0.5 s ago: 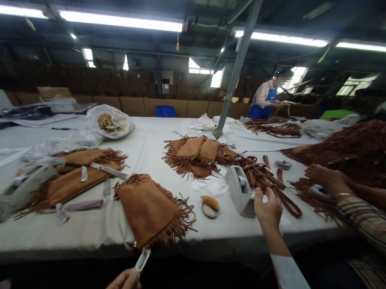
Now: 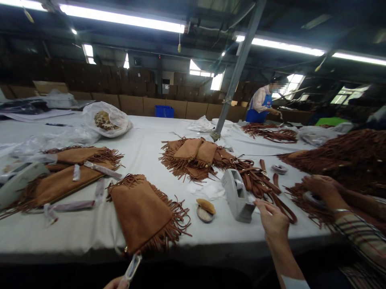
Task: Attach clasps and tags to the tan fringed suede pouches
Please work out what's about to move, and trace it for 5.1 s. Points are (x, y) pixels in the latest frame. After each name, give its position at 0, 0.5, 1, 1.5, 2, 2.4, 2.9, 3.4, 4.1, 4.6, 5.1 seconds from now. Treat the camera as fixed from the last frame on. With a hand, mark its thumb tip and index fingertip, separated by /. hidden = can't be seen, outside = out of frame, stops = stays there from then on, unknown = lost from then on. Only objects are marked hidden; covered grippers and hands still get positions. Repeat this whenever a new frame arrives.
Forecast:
tan fringed suede pouch: (141, 214) (141, 214) (141, 214) (141, 214) (141, 214) (141, 214) (141, 214) (146, 209) (143, 209) (147, 206) (146, 204)
paper-wrapped strap with clasp: hidden hidden (128, 268) (129, 269) (131, 266) (128, 268) (137, 264) (162, 267) (170, 257) (176, 251) (176, 251)
right hand: (254, 199)/(252, 201) (230, 236)/(229, 242) (122, 263)/(130, 281) (124, 264)/(131, 276) (125, 264)/(132, 276) (143, 255)/(144, 261) (128, 262)/(136, 247) (156, 251)/(156, 239) (155, 255)/(145, 251) (183, 231)/(181, 227) (216, 191)/(212, 191)

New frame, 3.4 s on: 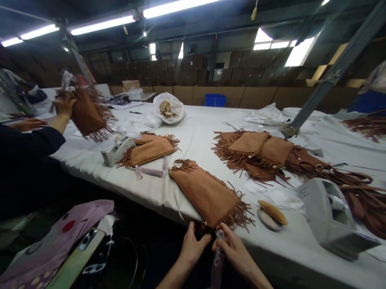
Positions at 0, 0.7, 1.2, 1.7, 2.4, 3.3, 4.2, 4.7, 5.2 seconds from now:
paper-wrapped strap with clasp: (218, 253) (226, 249) (232, 247) stops
small white tissue paper piece: hidden hidden hidden hidden (279, 196) (238, 210) (241, 205) stops
left hand: (209, 233)/(203, 225) (214, 241)/(214, 242) (235, 234)/(240, 234) (234, 213)/(232, 225) (238, 212)/(232, 221) (234, 210)/(232, 215) (235, 210)/(232, 218) (236, 211)/(233, 221) (235, 214)/(233, 223)
right hand: (216, 237)/(213, 225) (218, 240)/(208, 232) (250, 232)/(245, 227) (292, 205)/(284, 203) (282, 195)/(281, 203) (245, 215)/(235, 208) (242, 206)/(244, 209) (243, 204)/(245, 207) (242, 207)/(238, 212)

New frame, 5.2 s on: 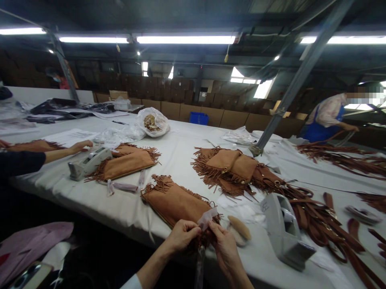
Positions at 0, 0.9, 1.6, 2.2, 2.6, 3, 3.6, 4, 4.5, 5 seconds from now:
small white tissue paper piece: (207, 218) (200, 228) (182, 272) (178, 272) (178, 273) (177, 279) (177, 276) (177, 271) (182, 265) (183, 265)
left hand: (202, 228)/(201, 238) (198, 243)/(198, 231) (190, 262)/(189, 276) (184, 252)/(185, 265) (184, 249)/(178, 256) (182, 259)/(181, 254) (180, 269)/(182, 276) (179, 261)/(183, 270) (186, 252)/(189, 257) (185, 245)/(187, 250)
right hand: (208, 221)/(206, 226) (195, 233)/(195, 238) (197, 256)/(188, 246) (194, 250)/(184, 247) (194, 249)/(185, 251) (191, 250)/(183, 249) (189, 247)/(182, 247) (189, 246)/(183, 248) (192, 244)/(183, 235) (193, 246)/(187, 232)

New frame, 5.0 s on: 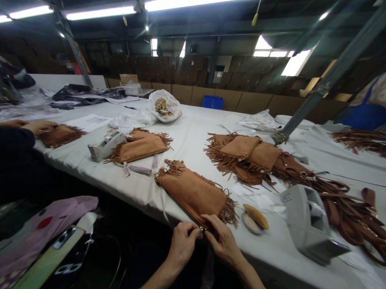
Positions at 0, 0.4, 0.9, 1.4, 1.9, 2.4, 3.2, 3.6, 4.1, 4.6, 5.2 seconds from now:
small white tissue paper piece: (197, 246) (197, 246) (195, 240) (195, 240) (192, 252) (191, 248) (191, 248) (194, 248) (193, 252) (190, 238) (191, 242)
left hand: (199, 229)/(201, 234) (198, 223)/(198, 231) (201, 243)/(199, 244) (203, 243)/(201, 251) (198, 249)/(192, 251) (198, 256)/(193, 251) (195, 239)/(196, 244) (199, 230)/(199, 237) (200, 241)/(199, 232) (196, 238)/(195, 226) (192, 238)/(194, 243)
right hand: (207, 231)/(201, 217) (206, 231)/(201, 222) (207, 231)/(200, 226) (207, 234)/(200, 228) (204, 248)/(201, 238) (197, 251)/(200, 257) (208, 229)/(201, 222) (208, 229)/(200, 226) (205, 232)/(200, 233) (202, 234)/(198, 233) (202, 236)/(196, 237)

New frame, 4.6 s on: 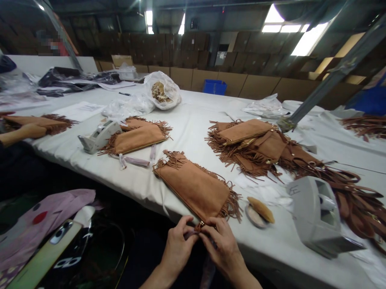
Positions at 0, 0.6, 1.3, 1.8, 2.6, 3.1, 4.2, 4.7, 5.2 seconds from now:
small white tissue paper piece: (192, 234) (193, 239) (193, 237) (194, 238) (188, 238) (188, 236) (197, 234) (196, 241) (194, 245)
left hand: (198, 234)/(197, 221) (194, 234)/(196, 239) (198, 226)/(196, 232) (201, 223)/(198, 227) (186, 217)/(195, 230) (190, 230)/(194, 241) (194, 236)/(199, 229) (194, 249)/(204, 238) (191, 250)/(203, 244)
right hand: (205, 231)/(200, 230) (204, 233)/(198, 233) (207, 223)/(197, 221) (209, 225)/(204, 215) (196, 224)/(196, 241) (193, 225)/(196, 241) (198, 225)/(196, 234) (202, 231)/(197, 227) (196, 234)/(194, 234)

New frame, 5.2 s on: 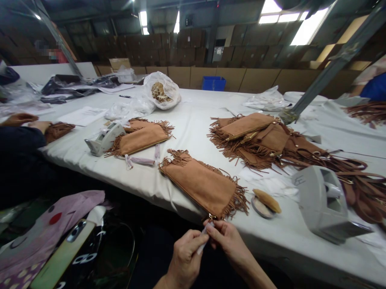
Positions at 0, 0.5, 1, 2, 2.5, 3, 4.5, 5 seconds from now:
tan fringed suede pouch: (200, 185) (200, 183) (201, 183) (196, 186) hidden hidden (181, 160) (181, 160)
small white tissue paper piece: (204, 237) (202, 237) (209, 226) (206, 232) hidden hidden hidden hidden
left hand: (202, 241)/(213, 235) (188, 229)/(190, 220) (211, 226)/(206, 244) (206, 234)/(206, 246) unknown
right hand: (206, 226)/(203, 227) (206, 223)/(204, 227) (207, 225)/(207, 235) outside (372, 222)/(364, 224) (353, 259)/(349, 267) unknown

